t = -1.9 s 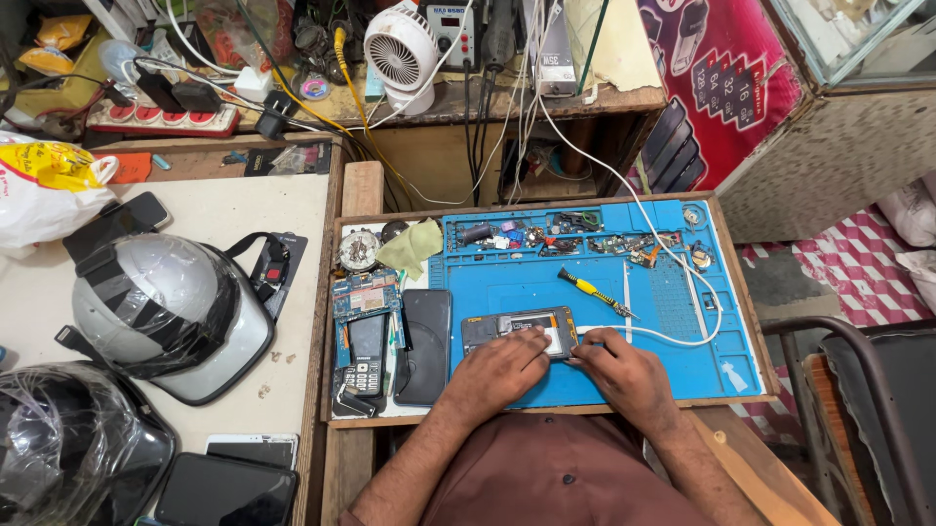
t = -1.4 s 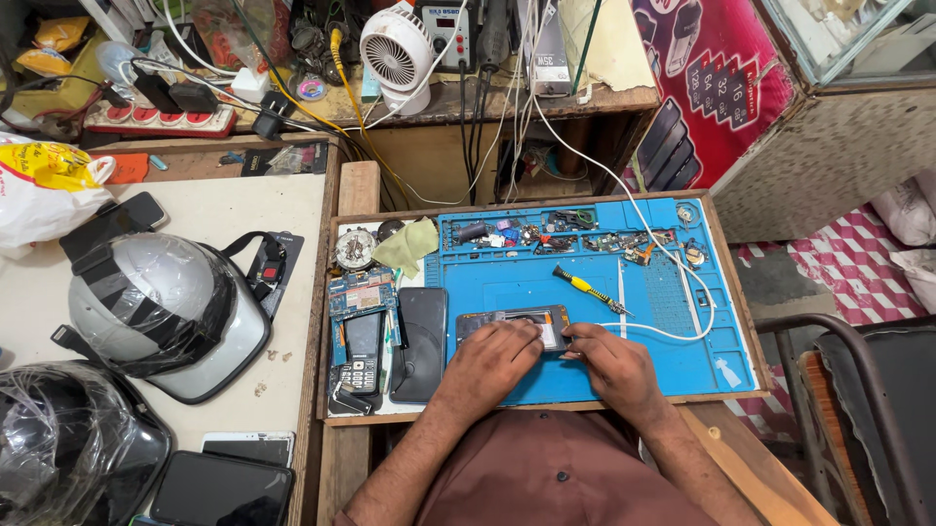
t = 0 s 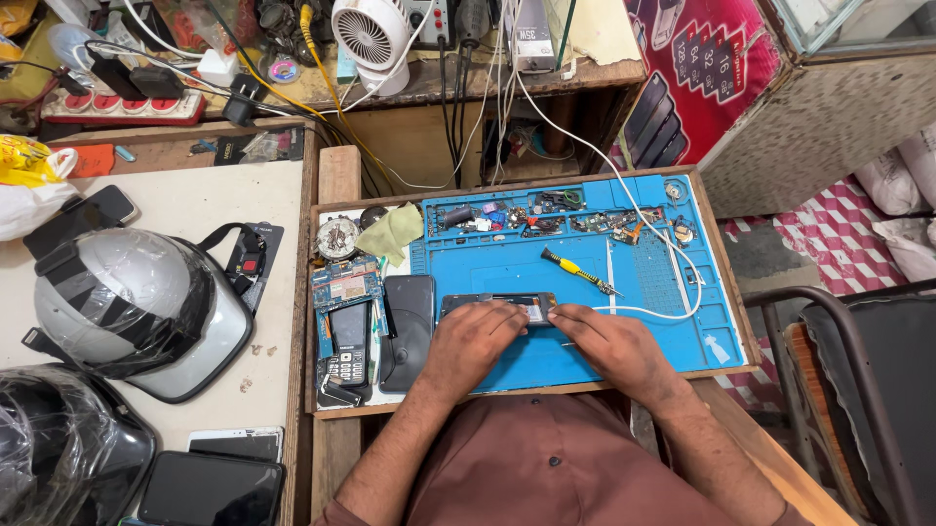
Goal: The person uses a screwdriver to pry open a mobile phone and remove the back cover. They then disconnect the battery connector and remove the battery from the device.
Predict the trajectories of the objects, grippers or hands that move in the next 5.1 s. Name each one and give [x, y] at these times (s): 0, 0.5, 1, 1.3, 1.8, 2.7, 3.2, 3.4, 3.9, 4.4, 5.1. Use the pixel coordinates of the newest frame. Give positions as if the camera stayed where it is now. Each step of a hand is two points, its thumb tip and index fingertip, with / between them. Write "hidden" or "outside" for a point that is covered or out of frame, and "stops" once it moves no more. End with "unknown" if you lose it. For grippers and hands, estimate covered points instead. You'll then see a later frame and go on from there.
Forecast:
opened smartphone with exposed battery: [499, 310] [498, 310] [499, 311] [501, 312] [499, 311] [505, 315] [510, 315] [513, 320] [520, 325] stops
dark gray phone back frame: [499, 310] [498, 308] [499, 309] [500, 311] [499, 309] [504, 316] [510, 317] [512, 323] [518, 332] [523, 333] [524, 305]
green and black screwdriver: hidden hidden hidden hidden hidden hidden [555, 355] [595, 347] [659, 360] [633, 359] [613, 340]
left hand: [517, 333]/[520, 320] [521, 333]/[521, 321] [522, 337]/[521, 325] [523, 336]/[522, 324] [524, 341]/[521, 328] [523, 347]/[522, 336] [521, 352]/[524, 339] [524, 357]/[523, 341] [493, 380]/[489, 294] [489, 369]/[493, 296] [496, 353]/[481, 287]
right hand: [574, 338]/[552, 317] [578, 342]/[549, 320] [581, 346]/[545, 321] [575, 349]/[548, 324] [574, 352]/[547, 328] [557, 361]/[532, 341] [562, 370]/[535, 353] [572, 361]/[578, 336] [675, 337]/[654, 301] [633, 339]/[611, 320] [598, 349]/[597, 316]

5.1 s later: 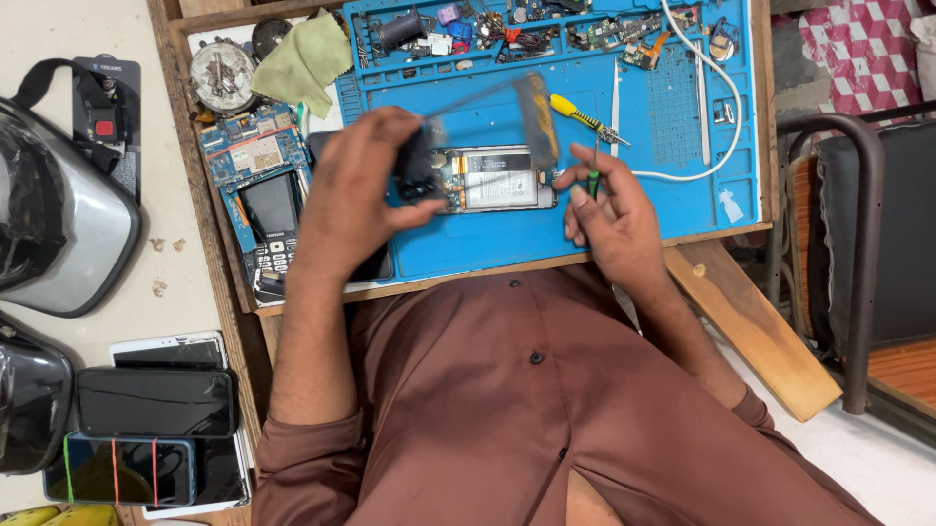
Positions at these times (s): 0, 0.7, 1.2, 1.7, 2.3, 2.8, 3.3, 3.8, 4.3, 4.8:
dark gray phone back frame: [477, 139] [337, 95] [352, 89] [354, 79] [380, 56] [486, 184] [500, 149] stops
green and black screwdriver: [594, 178] [611, 192] [582, 201] [598, 200] [581, 199] [593, 189] [607, 170] [593, 175] [597, 169] [599, 168]
left hand: [442, 207]/[411, 116] [275, 150]/[363, 114] [298, 157]/[377, 118] [292, 144]/[366, 113] [320, 120]/[378, 98] [414, 169]/[439, 186] [410, 153]/[414, 132] [420, 155]/[419, 153] [424, 150]/[426, 137] [436, 146]/[436, 135]
right hand: [574, 192]/[575, 144] [676, 182]/[586, 138] [588, 185]/[565, 174] [612, 227]/[560, 178] [560, 191]/[533, 180] [555, 177]/[552, 147] [583, 155]/[567, 138] [569, 160]/[547, 144] [576, 152]/[552, 140] [582, 150]/[551, 141]

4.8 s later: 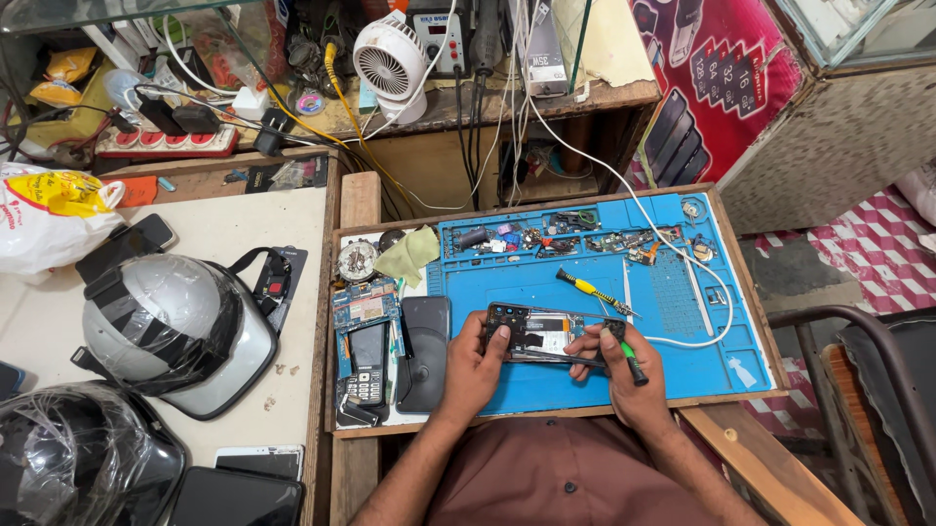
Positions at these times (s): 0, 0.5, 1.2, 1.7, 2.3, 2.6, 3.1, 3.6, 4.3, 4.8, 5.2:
dark gray phone back frame: [553, 336] [547, 323] [542, 322] [547, 328] [548, 330] [549, 331] [536, 325] [468, 261] [525, 346] [529, 359] [671, 295]
green and black screwdriver: [626, 349] [633, 340] [628, 341] [625, 342] [625, 343] [622, 345] [625, 343] [632, 349] [634, 360] [627, 367] [728, 348]
left hand: [506, 327]/[506, 322] [501, 325]/[497, 317] [496, 323]/[494, 317] [495, 322]/[496, 318] [499, 324]/[497, 320] [501, 325]/[498, 319] [475, 323]/[471, 308] [419, 308]/[404, 289] [474, 345]/[482, 333] [484, 363]/[488, 368] [493, 343]/[486, 306]
right hand: [610, 335]/[589, 330] [620, 327]/[600, 319] [610, 327]/[595, 318] [608, 331]/[594, 326] [611, 328]/[592, 324] [604, 331]/[590, 323] [606, 331]/[593, 324] [612, 335]/[596, 327] [625, 357]/[602, 328] [589, 383]/[599, 331] [703, 336]/[717, 313]

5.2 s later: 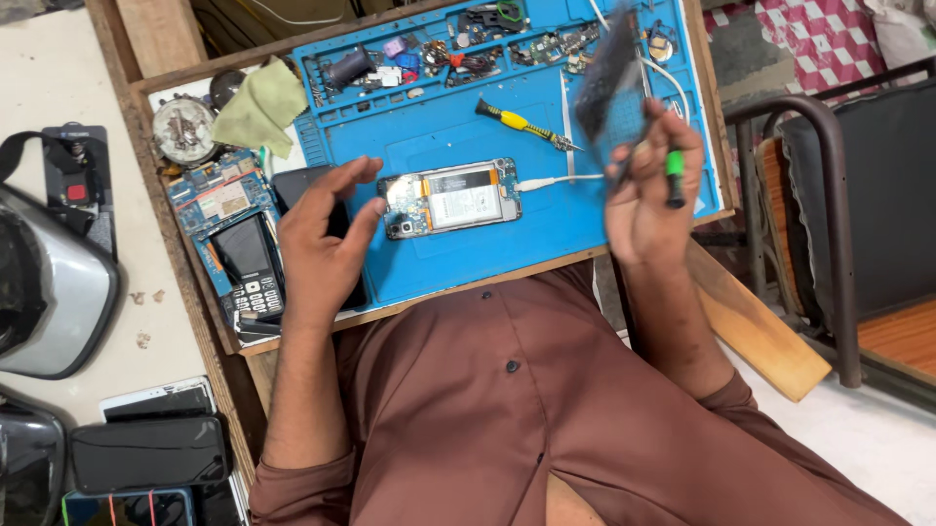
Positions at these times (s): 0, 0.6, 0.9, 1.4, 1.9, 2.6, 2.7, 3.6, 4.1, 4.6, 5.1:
opened smartphone with exposed battery: [449, 199] [464, 197] [465, 199] [467, 195] [471, 195] [473, 194] [473, 195] [462, 206] [464, 203] [462, 206] [471, 211]
dark gray phone back frame: [611, 99] [642, 106] [663, 107] [661, 124] [750, 129] [786, 124] [758, 121] [577, 98] [581, 92] [577, 95] [579, 110]
green and black screwdriver: [674, 164] [729, 160] [742, 152] [745, 150] [825, 147] [844, 150] [819, 139] [692, 118] [628, 139] [625, 147] [627, 180]
left hand: [386, 207]/[365, 156] [426, 251]/[402, 165] [422, 252]/[408, 171] [426, 246]/[412, 164] [428, 241]/[420, 167] [435, 235]/[426, 168] [435, 235]/[424, 168] [428, 246]/[414, 179] [430, 245]/[417, 174] [425, 255]/[415, 176] [422, 251]/[409, 172]
right hand: [647, 152]/[665, 118] [718, 129]/[722, 115] [736, 124]/[741, 105] [738, 125]/[740, 108] [829, 119]/[822, 107] [843, 119]/[858, 108] [799, 113]/[812, 102] [646, 113]/[655, 92] [575, 158]/[591, 130] [584, 153]/[588, 136] [584, 187]/[596, 152]

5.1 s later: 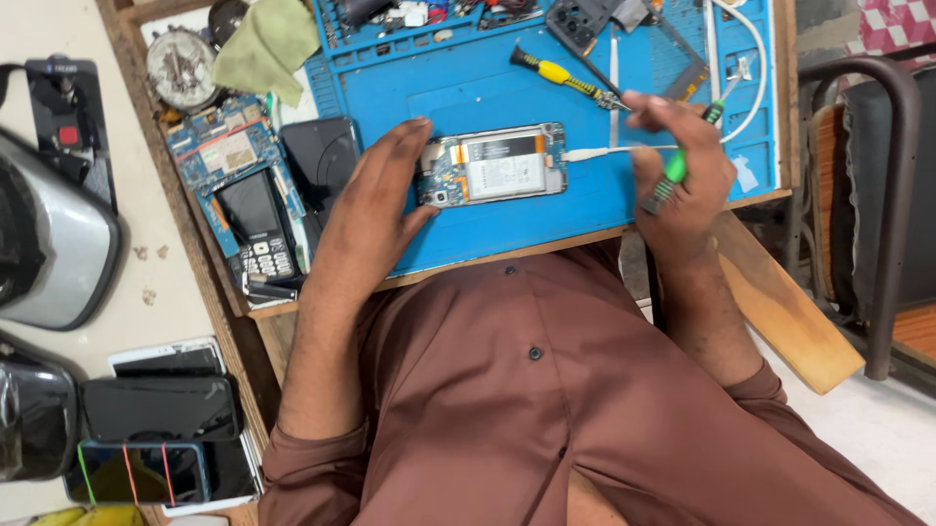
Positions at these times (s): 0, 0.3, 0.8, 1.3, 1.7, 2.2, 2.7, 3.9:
green and black screwdriver: [687, 150] [626, 201] [559, 179] [538, 158] [550, 161] [572, 202] [535, 223] [414, 128]
left hand: [438, 214]/[426, 123] [413, 207]/[393, 132] [437, 238]/[396, 130] [429, 218]/[396, 125] [433, 223]/[401, 129] [447, 207]/[413, 124] [478, 217]/[481, 201] [370, 179]/[364, 170]
right hand: [635, 156]/[652, 111] [647, 208]/[588, 173] [500, 214]/[498, 174] [487, 209]/[479, 150] [492, 216]/[495, 147] [526, 201]/[522, 176] [517, 236]/[502, 207] [505, 211]/[498, 202]

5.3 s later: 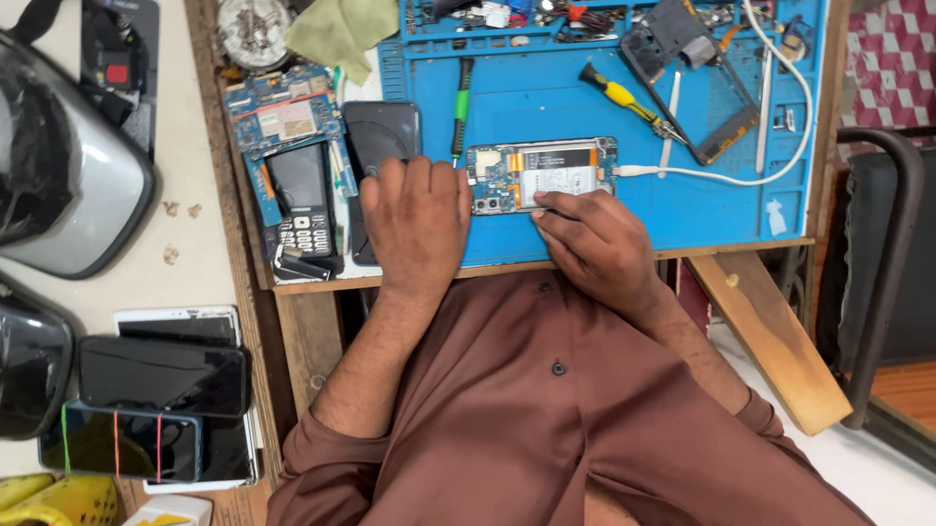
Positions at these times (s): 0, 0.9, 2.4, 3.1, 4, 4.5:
left hand: [464, 174]/[446, 188] [473, 166]/[453, 151] outside/[822, 503] outside/[836, 506] [757, 520]/[739, 489] outside/[718, 508]
right hand: [541, 227]/[540, 215] [563, 226]/[563, 203] [553, 226]/[554, 204] [548, 225]/[550, 205] [554, 225]/[552, 206] [555, 221]/[552, 201]

